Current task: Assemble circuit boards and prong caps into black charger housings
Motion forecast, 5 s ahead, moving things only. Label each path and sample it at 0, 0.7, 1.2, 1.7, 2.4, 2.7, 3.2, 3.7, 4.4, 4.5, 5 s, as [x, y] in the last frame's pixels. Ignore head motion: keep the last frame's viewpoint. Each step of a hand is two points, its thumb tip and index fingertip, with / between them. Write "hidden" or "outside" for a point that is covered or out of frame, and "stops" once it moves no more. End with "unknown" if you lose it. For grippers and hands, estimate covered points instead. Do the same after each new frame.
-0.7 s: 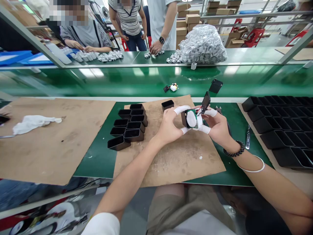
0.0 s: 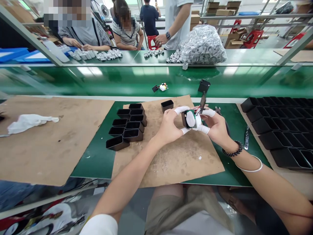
black charger housing: [185, 119] [191, 122] [192, 123] [188, 120] [187, 115] [186, 115] [187, 115] stops
circuit board with prong cap: [193, 119] [191, 115] [205, 107] [204, 107] [194, 115] [195, 115] [196, 115] [196, 115] [196, 115] [196, 115] [199, 114]
circuit board with prong cap: [163, 87] [156, 86] [158, 99] [161, 115] stops
left hand: [188, 129]/[188, 111] [159, 83]/[155, 80] [181, 107]/[178, 97] [197, 128]/[188, 104] [194, 123]/[188, 101] [194, 124]/[189, 101] [197, 124]/[190, 101] [199, 124]/[191, 102] [198, 124]/[191, 102] [199, 124]/[191, 103] [202, 125]/[192, 101]
right hand: [191, 130]/[194, 113] [190, 124]/[190, 113] [208, 112]/[206, 104] [206, 111]/[206, 105] [195, 126]/[198, 110] [194, 125]/[198, 110] [198, 124]/[199, 110] [199, 125]/[199, 109] [197, 127]/[199, 110] [197, 127]/[198, 110] [201, 125]/[202, 108]

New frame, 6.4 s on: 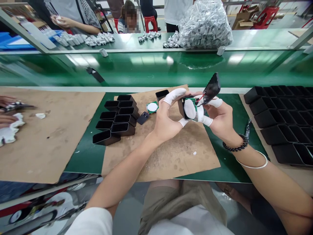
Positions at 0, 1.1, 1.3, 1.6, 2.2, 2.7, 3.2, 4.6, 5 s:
black charger housing: [181, 108] [182, 114] [187, 116] [187, 118] [186, 116] [187, 115] [186, 113] [191, 128] [186, 117]
circuit board with prong cap: [191, 108] [187, 110] [192, 112] [191, 111] [190, 111] [192, 110] [193, 109] [195, 124] [191, 108]
left hand: [195, 121]/[185, 91] [189, 123]/[183, 103] [194, 127]/[186, 107] [194, 127]/[185, 107] [195, 127]/[185, 105] [194, 126]/[186, 103] [194, 122]/[183, 100] [191, 140]/[198, 116] [193, 126]/[184, 104]
right hand: [193, 121]/[194, 102] [185, 118]/[186, 107] [191, 123]/[190, 107] [189, 119]/[194, 97] [186, 120]/[192, 93] [190, 124]/[195, 89] [191, 124]/[202, 77] [193, 117]/[189, 110] [187, 120]/[190, 90]

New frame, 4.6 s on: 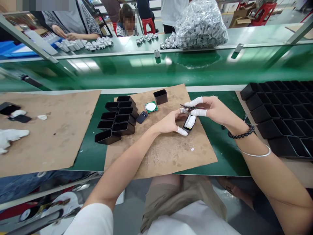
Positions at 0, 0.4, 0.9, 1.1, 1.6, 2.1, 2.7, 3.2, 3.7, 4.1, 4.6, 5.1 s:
black charger housing: [188, 125] [183, 114] [185, 111] [184, 107] [177, 104] [178, 106] [178, 106] [178, 107] stops
circuit board with prong cap: [191, 121] [187, 106] [193, 97] [192, 98] [189, 104] stops
left hand: [188, 136]/[195, 114] [189, 123]/[180, 102] [188, 121]/[181, 101] [189, 118]/[179, 96] [191, 116]/[177, 88] [190, 116]/[178, 89] [189, 116]/[177, 89] [190, 117]/[178, 90] [190, 118]/[178, 90] [191, 119]/[178, 91] stops
right hand: [188, 113]/[185, 107] [183, 117]/[185, 88] [189, 107]/[191, 93] [189, 108]/[191, 88] [186, 114]/[188, 92] [185, 116]/[185, 93] [185, 115]/[185, 92] [187, 119]/[186, 94] [188, 119]/[189, 95] [189, 119]/[189, 96] [188, 117]/[188, 95] [189, 119]/[188, 98]

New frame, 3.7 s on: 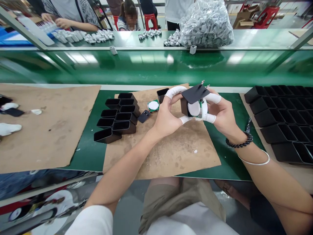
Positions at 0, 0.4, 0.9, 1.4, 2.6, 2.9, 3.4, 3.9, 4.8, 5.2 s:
circuit board with prong cap: [195, 108] [196, 108] [195, 106] [195, 107] [197, 106] [196, 106] [196, 106] [235, 79] [199, 101] [196, 103]
left hand: [197, 120]/[186, 90] [198, 121]/[186, 91] [197, 121]/[183, 91] [198, 121]/[183, 92] [198, 120]/[185, 90] [197, 119]/[185, 89] [197, 120]/[183, 90] [189, 115]/[181, 91] [192, 117]/[182, 90] [195, 117]/[184, 90]
right hand: [196, 121]/[198, 96] [197, 121]/[198, 97] [196, 119]/[196, 96] [197, 121]/[196, 99] [198, 119]/[199, 95] [197, 119]/[198, 95] [197, 120]/[199, 95] [237, 85]/[225, 77] [198, 116]/[200, 93] [196, 116]/[200, 93]

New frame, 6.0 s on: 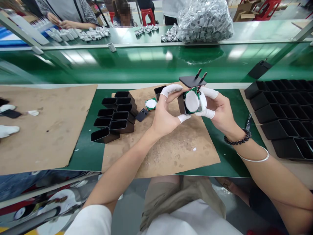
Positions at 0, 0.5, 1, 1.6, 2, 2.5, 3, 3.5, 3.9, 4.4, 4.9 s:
black charger housing: [182, 104] [183, 105] [184, 109] [184, 108] [185, 110] [183, 108] stops
circuit board with prong cap: [193, 101] [192, 104] [193, 107] [195, 108] [194, 109] [194, 108] [193, 107] [193, 105] [193, 105] [192, 103] [190, 101]
left hand: [195, 115]/[180, 89] [196, 116]/[180, 84] [197, 116]/[179, 85] [198, 120]/[180, 88] [197, 119]/[182, 88] [196, 117]/[179, 87] [197, 118]/[179, 87] [197, 117]/[180, 87] [198, 118]/[181, 87] [195, 116]/[182, 88] [189, 117]/[181, 95]

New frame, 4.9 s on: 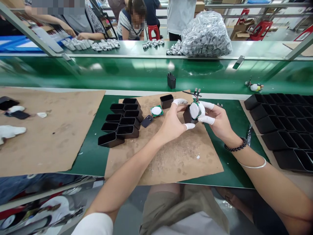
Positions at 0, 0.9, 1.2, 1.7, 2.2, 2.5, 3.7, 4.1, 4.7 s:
black charger housing: [188, 116] [188, 120] [188, 122] [188, 123] [193, 130] [189, 120] [191, 118] [188, 115] [187, 116]
circuit board with prong cap: [195, 110] [191, 116] [193, 117] [191, 118] [196, 126] [196, 118] [197, 116] [197, 112] [195, 111]
left hand: [194, 125]/[187, 104] [193, 128]/[191, 110] [194, 130]/[192, 114] [191, 128]/[193, 114] [195, 144]/[200, 126] [188, 127]/[190, 113] [184, 121]/[191, 110] [193, 120]/[189, 104] [191, 120]/[188, 104]
right hand: [196, 119]/[196, 104] [188, 129]/[190, 105] [187, 123]/[195, 107] [188, 122]/[188, 116] [199, 116]/[196, 108] [200, 110]/[199, 102] [198, 112]/[203, 112] [198, 109]/[203, 112] [194, 112]/[198, 114]

